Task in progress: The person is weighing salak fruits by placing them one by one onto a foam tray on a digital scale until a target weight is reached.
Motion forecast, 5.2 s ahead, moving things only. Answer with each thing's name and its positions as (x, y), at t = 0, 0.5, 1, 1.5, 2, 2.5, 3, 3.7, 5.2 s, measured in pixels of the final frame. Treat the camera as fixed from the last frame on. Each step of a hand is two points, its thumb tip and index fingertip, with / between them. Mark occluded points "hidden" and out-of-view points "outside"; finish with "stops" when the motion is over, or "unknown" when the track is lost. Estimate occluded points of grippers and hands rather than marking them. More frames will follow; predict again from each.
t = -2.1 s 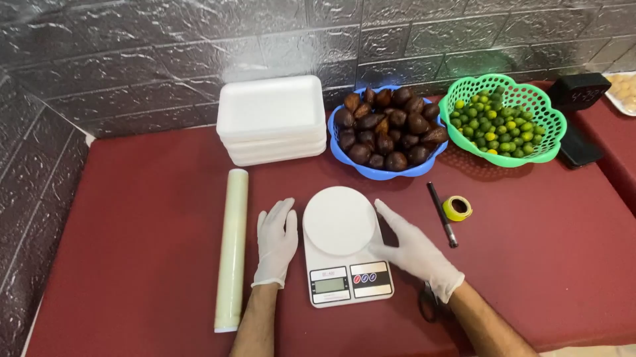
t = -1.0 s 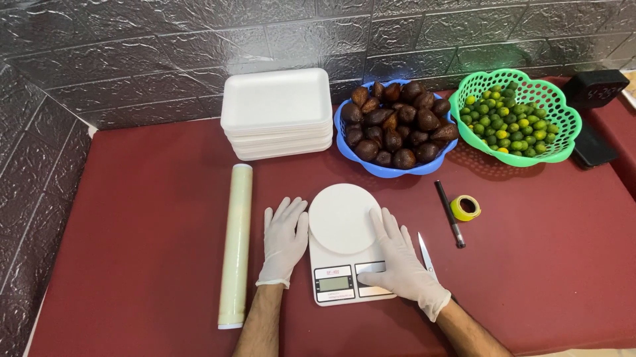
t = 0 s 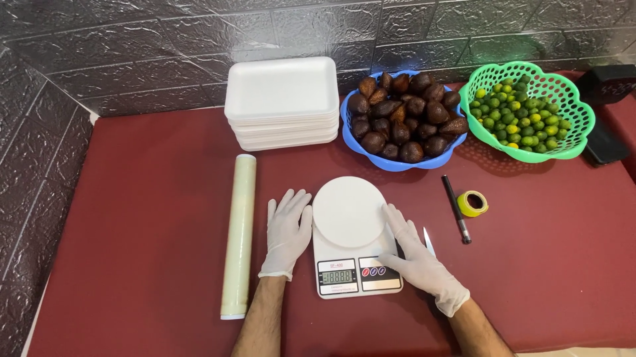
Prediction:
white foam tray: (281, 88) (281, 88) (281, 88) (281, 88) (281, 88) (282, 87) (333, 165) (355, 222) (359, 229)
left hand: (306, 208)/(311, 197) (306, 208)/(311, 197) (307, 208)/(311, 198) (276, 186)/(278, 170) (235, 112)/(229, 105) (229, 112)/(225, 104) (260, 196)/(259, 189) (295, 233)/(288, 218) (304, 241)/(308, 220)
right hand: (385, 258)/(387, 208) (385, 256)/(387, 208) (386, 256)/(387, 207) (403, 214)/(403, 185) (338, 108)/(349, 91) (327, 101)/(339, 83) (401, 188)/(397, 160) (415, 245)/(418, 217) (413, 248)/(409, 217)

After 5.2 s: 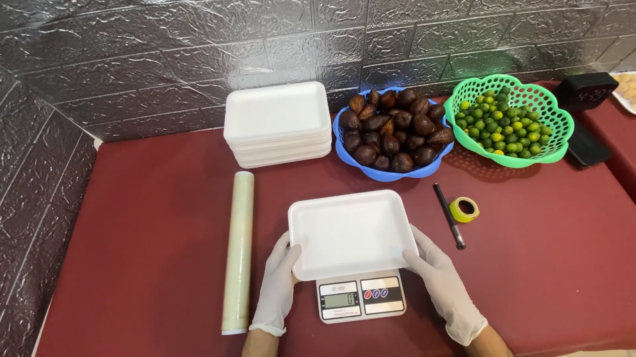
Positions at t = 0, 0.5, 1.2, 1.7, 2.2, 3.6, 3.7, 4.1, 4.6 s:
left hand: (299, 249)/(303, 229) (303, 243)/(306, 224) (303, 248)/(306, 228) (292, 241)/(277, 220) (351, 240)/(348, 215) (286, 221)/(282, 213) (289, 226)/(293, 213) (296, 235)/(291, 215) (301, 243)/(298, 214)
right hand: (403, 249)/(399, 221) (403, 245)/(399, 217) (403, 247)/(395, 220) (435, 209)/(434, 196) (446, 148)/(441, 124) (401, 210)/(381, 202) (402, 217)/(387, 203) stops

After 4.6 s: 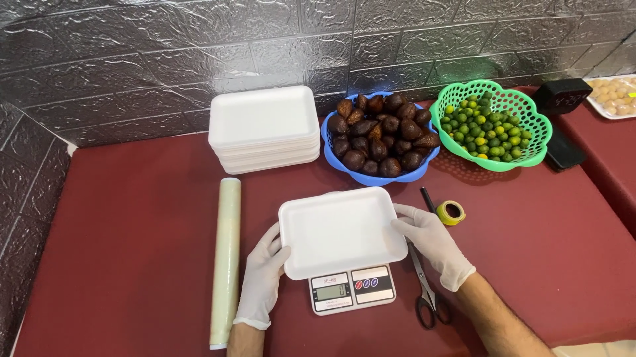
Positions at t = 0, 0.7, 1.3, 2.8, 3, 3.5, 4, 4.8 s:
round dark salak fruit: (411, 161) (411, 161) (411, 161) (409, 158) (412, 155) (411, 154) (353, 205) (334, 208)
left hand: (290, 250)/(287, 220) (280, 239)/(270, 225) (288, 247)/(291, 226) (357, 184)/(363, 171) (391, 167)/(401, 156) (407, 165)/(413, 141) (353, 206)/(346, 196) (329, 216)/(326, 197)
right hand: (393, 224)/(379, 208) (396, 219)/(394, 206) (387, 236)/(379, 210) (406, 166)/(411, 148) (408, 161)/(415, 146) (422, 157)/(420, 143) (359, 221)/(351, 184) (329, 224)/(342, 202)

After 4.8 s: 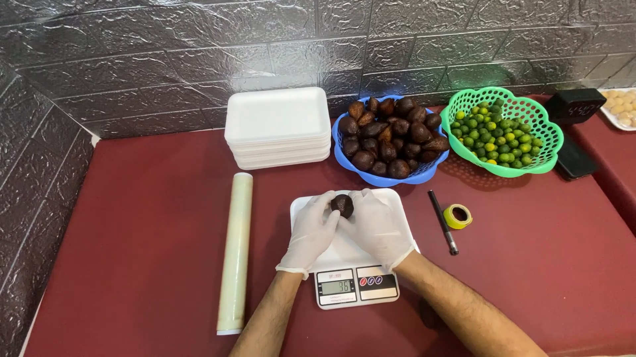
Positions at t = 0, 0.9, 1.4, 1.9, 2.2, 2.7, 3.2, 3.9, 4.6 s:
round brown salak fruit: (399, 169) (400, 167) (403, 164) (371, 217) (351, 234) stops
round reddish-brown salak fruit: (363, 160) (363, 160) (363, 160) (363, 160) (363, 160) (363, 160) (363, 160) (368, 155) (369, 190)
left hand: (336, 213)/(334, 194) (341, 201)/(339, 180) (386, 167)/(391, 153) (363, 229)/(361, 205) (353, 247)/(344, 228) (352, 243)/(341, 229) (348, 203)/(345, 196) (356, 160)/(360, 148) (362, 202)/(372, 176)
right hand: (337, 220)/(350, 199) (400, 172)/(407, 159) (405, 164)/(410, 154) (368, 235)/(364, 203) (343, 251)/(344, 219) (352, 254)/(351, 221) (395, 184)/(393, 174) (365, 162)/(370, 146) (367, 205)/(377, 175)

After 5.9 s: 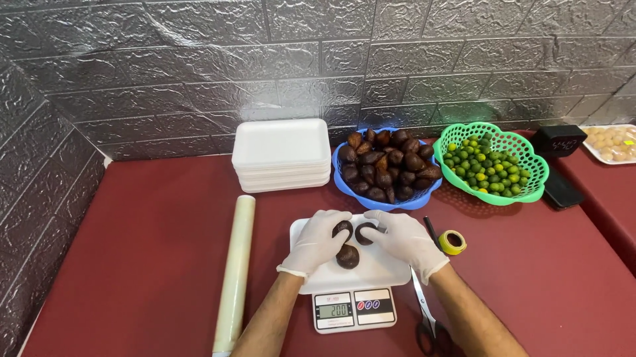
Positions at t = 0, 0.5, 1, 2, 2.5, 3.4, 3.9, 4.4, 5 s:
dark teardrop salak fruit: (384, 178) (384, 178) (383, 175) (371, 254) stops
dark brown salak fruit: hidden hidden hidden hidden hidden (405, 173) (395, 229) (388, 236) (382, 238)
left hand: (345, 234)/(353, 220) (350, 231)/(354, 216) (352, 214)/(352, 202) (349, 262)/(354, 251) (355, 251)/(357, 241) (384, 183)/(391, 160) (381, 230)/(378, 223) (367, 241)/(373, 223) (367, 242)/(374, 222)
right hand: (362, 230)/(363, 217) (363, 222)/(364, 214) (376, 186)/(384, 167) (366, 265)/(366, 245) (394, 245)/(390, 229) (403, 181)/(411, 159) (406, 242)/(388, 223) (399, 244)/(379, 232) (394, 250)/(381, 222)

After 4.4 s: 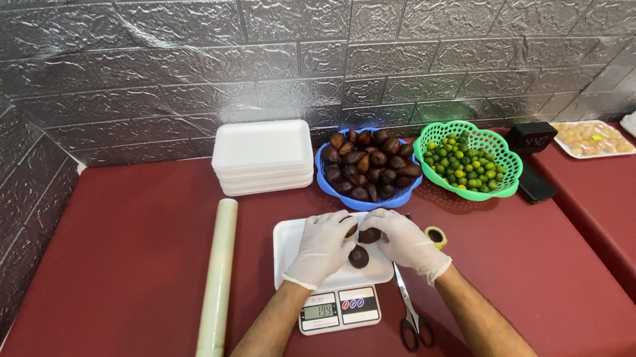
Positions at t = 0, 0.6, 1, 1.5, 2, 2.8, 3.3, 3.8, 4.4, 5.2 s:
pointed brown salak fruit: hidden hidden (411, 172) (399, 174) (359, 191) (300, 234) (303, 235) (297, 232) stops
dark brown salak fruit: hidden hidden hidden hidden hidden hidden hidden (385, 177) (356, 194) (304, 264)
left hand: (350, 241)/(356, 222) (350, 242)/(357, 221) (371, 207)/(372, 197) (382, 169)/(386, 164) (360, 188)/(364, 174) (303, 234)/(297, 227) (301, 229)/(293, 224) (357, 183)/(357, 180) (359, 199)/(357, 180) (297, 275)/(306, 254)
right hand: (381, 242)/(361, 231) (377, 248)/(363, 221) (409, 183)/(415, 163) (404, 185)/(403, 165) (360, 205)/(357, 176) (308, 251)/(302, 225) (340, 197)/(335, 182) (385, 181)/(388, 165) (352, 204)/(364, 183) (303, 272)/(303, 252)

